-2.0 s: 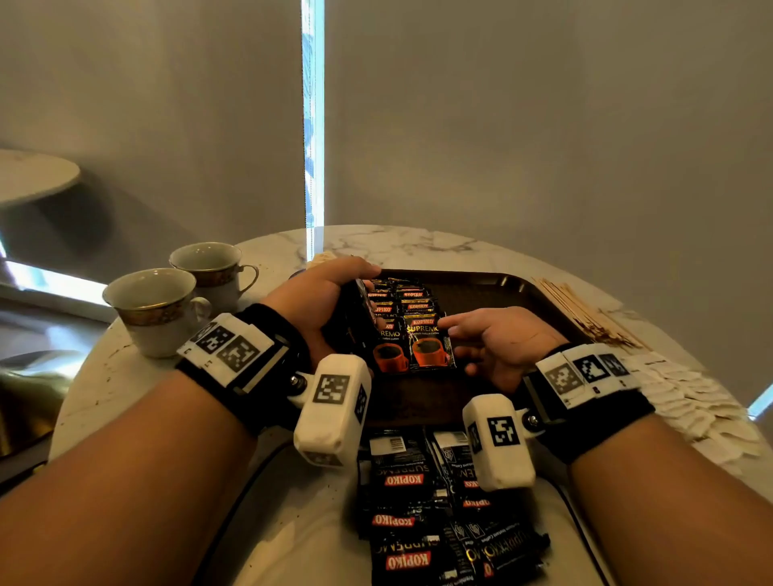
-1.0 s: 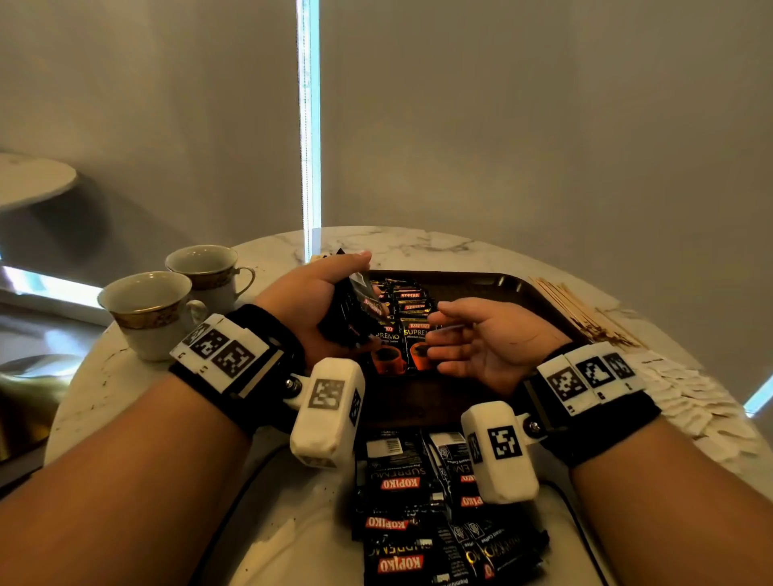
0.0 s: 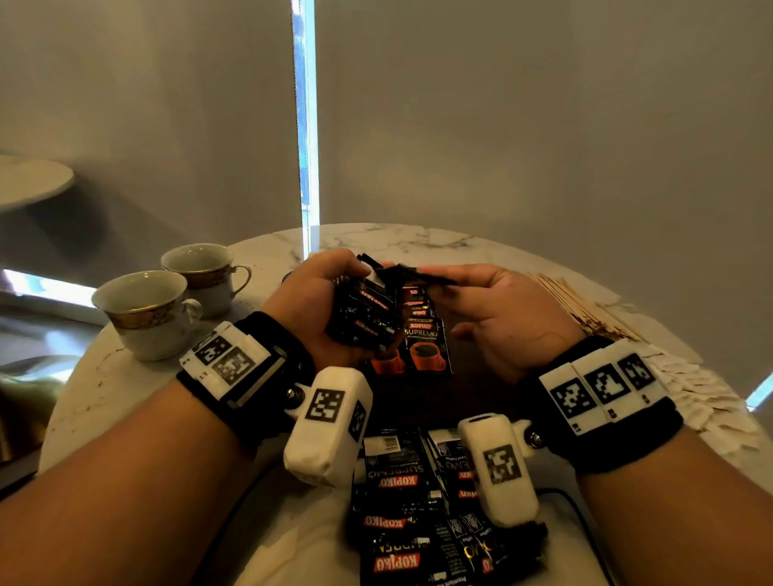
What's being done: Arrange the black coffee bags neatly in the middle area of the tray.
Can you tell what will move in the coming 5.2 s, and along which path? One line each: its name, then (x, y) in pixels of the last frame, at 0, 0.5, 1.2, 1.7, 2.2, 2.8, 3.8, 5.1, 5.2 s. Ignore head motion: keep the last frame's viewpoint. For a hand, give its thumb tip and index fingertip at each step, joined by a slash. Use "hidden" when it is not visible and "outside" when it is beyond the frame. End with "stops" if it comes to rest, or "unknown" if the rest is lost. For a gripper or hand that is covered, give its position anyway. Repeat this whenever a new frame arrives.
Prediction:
stack of black coffee bags: (364, 309) (337, 295) (344, 303) (347, 305) (346, 308) (345, 309) (348, 294) (363, 326) (358, 322)
black Kopiko coffee bag: (413, 275) (411, 319) (387, 351) (381, 358) (379, 361) (380, 361) (385, 367) stops
left hand: (371, 275)/(398, 273) (346, 265)/(369, 260) (357, 274)/(378, 273) (358, 278)/(378, 280) (358, 281)/(377, 282) (358, 280)/(376, 282) (354, 272)/(379, 258) (390, 276)/(408, 296) (386, 277)/(399, 293)
right hand: (428, 292)/(419, 279) (430, 313)/(429, 308) (413, 337)/(412, 325) (412, 325)/(409, 326) (410, 323)/(412, 327) (409, 321)/(412, 326) (427, 293)/(417, 291) (443, 278)/(437, 264) (447, 267)/(445, 258)

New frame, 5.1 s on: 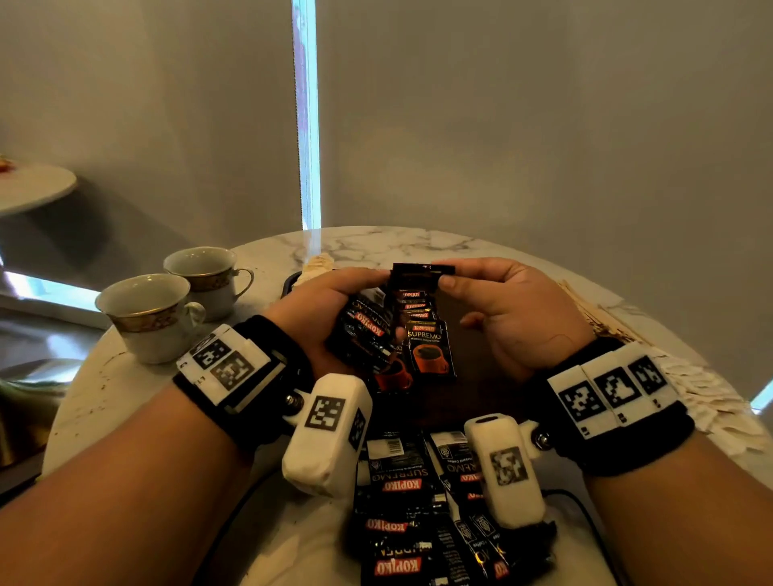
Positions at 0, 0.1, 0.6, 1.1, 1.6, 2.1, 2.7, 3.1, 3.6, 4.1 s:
stack of black coffee bags: (366, 329) (362, 325) (365, 315) (372, 322) (378, 333) (378, 335) (341, 307) (352, 318) (348, 298) (393, 316)
black Kopiko coffee bag: (419, 277) (430, 272) (441, 335) (436, 348) (435, 356) (434, 359) (426, 361) (427, 361) (434, 364) (434, 364)
left hand: (393, 278)/(411, 299) (389, 279)/(402, 296) (380, 281)/(403, 283) (387, 286)/(411, 285) (394, 294)/(413, 294) (393, 296)/(410, 294) (360, 266)/(377, 267) (370, 281)/(384, 285) (365, 259)/(377, 258) (392, 251)/(428, 291)
right hand: (446, 281)/(441, 267) (450, 270)/(449, 261) (454, 312)/(436, 305) (457, 328)/(443, 314) (457, 335)/(441, 325) (453, 332)/(444, 319) (435, 304)/(427, 330) (429, 304)/(424, 333) (436, 298)/(427, 304) (415, 350)/(393, 283)

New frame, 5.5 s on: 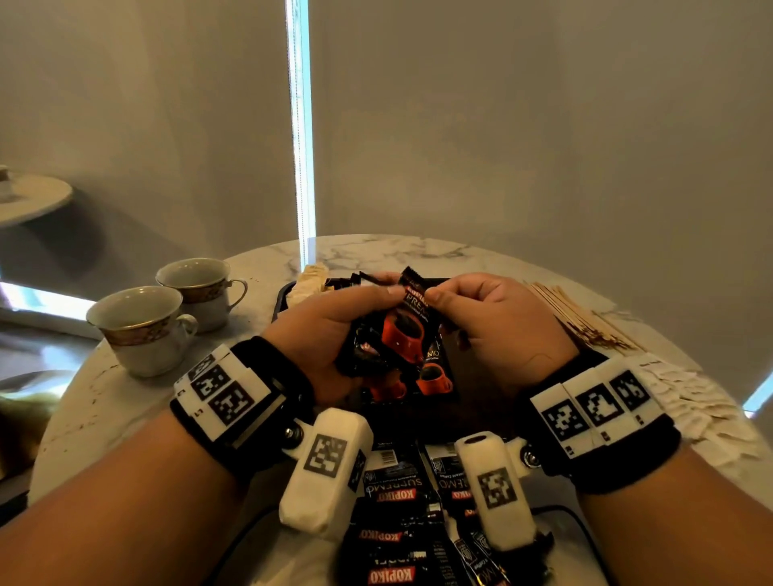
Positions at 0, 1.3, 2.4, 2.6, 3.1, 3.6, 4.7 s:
stack of black coffee bags: (367, 336) (202, 244) (204, 248) (239, 259) (288, 285) (281, 293) (266, 281)
black Kopiko coffee bag: (409, 318) (314, 308) (293, 326) stops
black Kopiko coffee bag: hidden hidden hidden hidden (290, 279) (314, 261) (317, 274)
left hand: (405, 292)/(418, 296) (195, 201)/(233, 197) (177, 224)/(235, 208) (218, 237)/(265, 218) (285, 262)/(304, 255) (296, 244)/(319, 261) (267, 235)/(277, 252)
right hand: (426, 291)/(422, 306) (323, 347)/(324, 304) (293, 332)/(290, 301) (316, 285)/(317, 268) (316, 281)/(304, 267) (337, 228)/(324, 233) (321, 307)/(319, 269)

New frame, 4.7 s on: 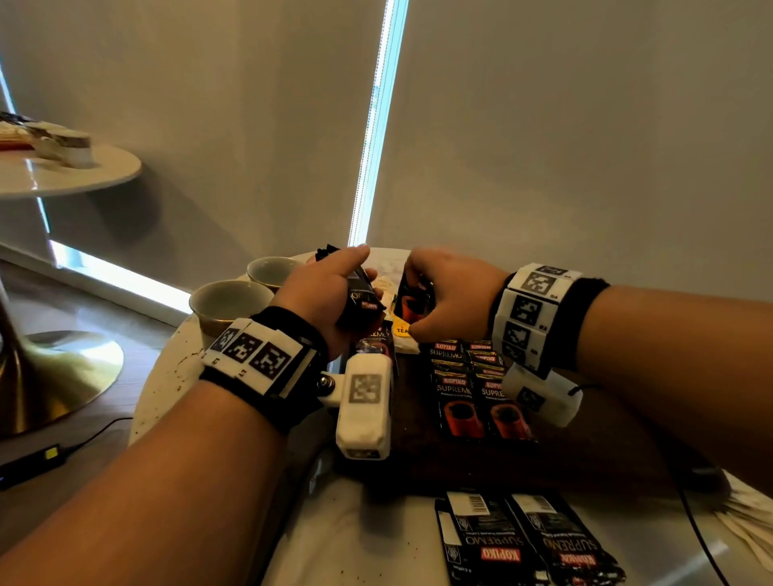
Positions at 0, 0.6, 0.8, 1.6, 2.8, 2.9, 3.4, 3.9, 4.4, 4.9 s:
stack of black coffee bags: (359, 294) (357, 289) (358, 290) (357, 289) (383, 301) (390, 304) (401, 299) (386, 296) (379, 299) (375, 294)
black Kopiko coffee bag: (415, 296) (399, 340) (399, 341) (401, 343) (414, 356) stops
black Kopiko coffee bag: hidden hidden hidden hidden hidden hidden hidden (404, 296) (421, 279) (411, 293)
left hand: (371, 250)/(371, 266) (368, 246)/(371, 263) (370, 247)/(372, 263) (367, 241)/(369, 259) (370, 236)/(413, 288) (374, 234)/(424, 284) (394, 282)/(430, 300) (384, 287)/(401, 291) (404, 259)/(417, 283) (410, 290)/(412, 287)
right hand: (410, 329)/(412, 290) (396, 375)/(394, 340) (397, 374)/(393, 342) (410, 373)/(394, 343) (387, 345)/(399, 271) (386, 362)/(392, 289) (411, 338)/(417, 293) (414, 306)/(413, 280) (442, 247)/(446, 275) (409, 335)/(414, 288)

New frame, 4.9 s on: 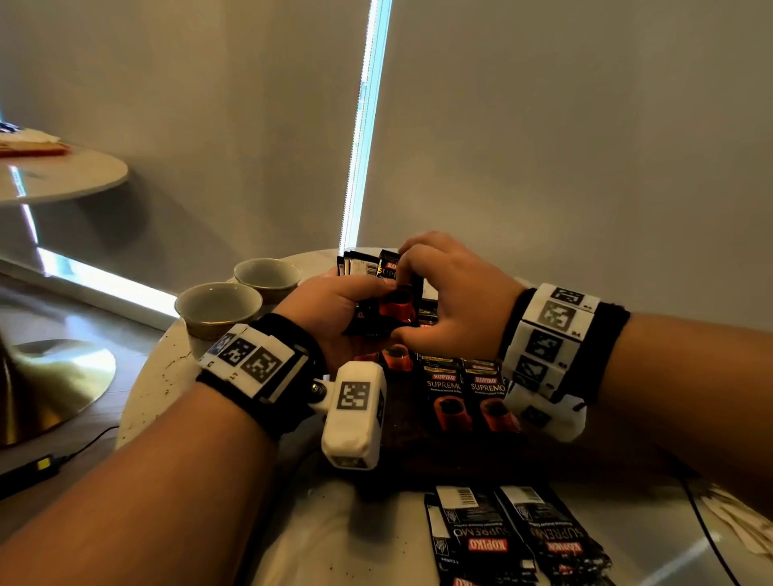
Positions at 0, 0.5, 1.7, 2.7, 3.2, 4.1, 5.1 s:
stack of black coffee bags: (361, 292) (337, 267) (320, 263) (365, 296) (353, 293) (358, 291) (325, 274)
black Kopiko coffee bag: (396, 290) (408, 279) (362, 347) (365, 350) stops
black Kopiko coffee bag: hidden hidden hidden (386, 292) (425, 288) (404, 311) (389, 351)
left hand: (395, 287)/(398, 285) (329, 218)/(364, 258) (305, 222)/(361, 248) (372, 281)/(386, 293) (384, 264)/(381, 279) (386, 291)/(389, 291) (327, 234)/(346, 248)
right hand: (395, 332)/(399, 285) (400, 314)/(406, 267) (354, 382)/(350, 334) (405, 307)/(397, 300) (438, 260)/(441, 258) (393, 347)/(397, 303) (382, 376)/(379, 332)

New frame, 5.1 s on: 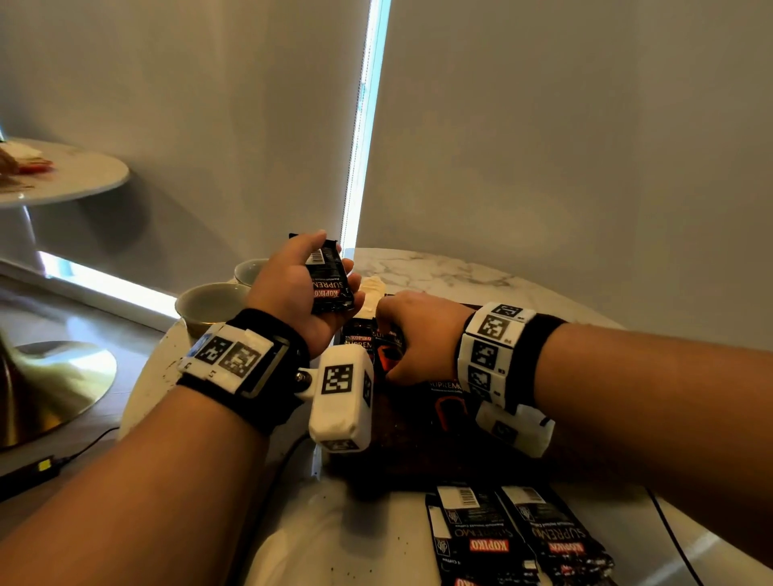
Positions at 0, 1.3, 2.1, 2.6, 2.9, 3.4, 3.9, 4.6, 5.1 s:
stack of black coffee bags: (326, 274) (345, 285) (364, 310) (364, 298) (363, 300) (364, 298) (307, 259) (316, 265) (341, 279)
black Kopiko coffee bag: hidden hidden (392, 289) (403, 294) (397, 299) (404, 301) (375, 365) (367, 368) (371, 377)
left hand: (328, 234)/(347, 248) (334, 264)/(363, 260) (377, 273)/(390, 286) (397, 291)/(398, 292) (391, 296)/(398, 294) (392, 282)/(400, 287) (282, 217)/(343, 235) (296, 226)/(357, 246) (337, 262)/(364, 271)
right hand: (383, 376)/(380, 333) (403, 344)/(403, 311) (417, 298)/(414, 292) (423, 273)/(427, 265) (397, 348)/(409, 296) (400, 335)/(406, 294) (382, 393)/(370, 343) (358, 393)/(349, 347) (387, 362)/(383, 322)

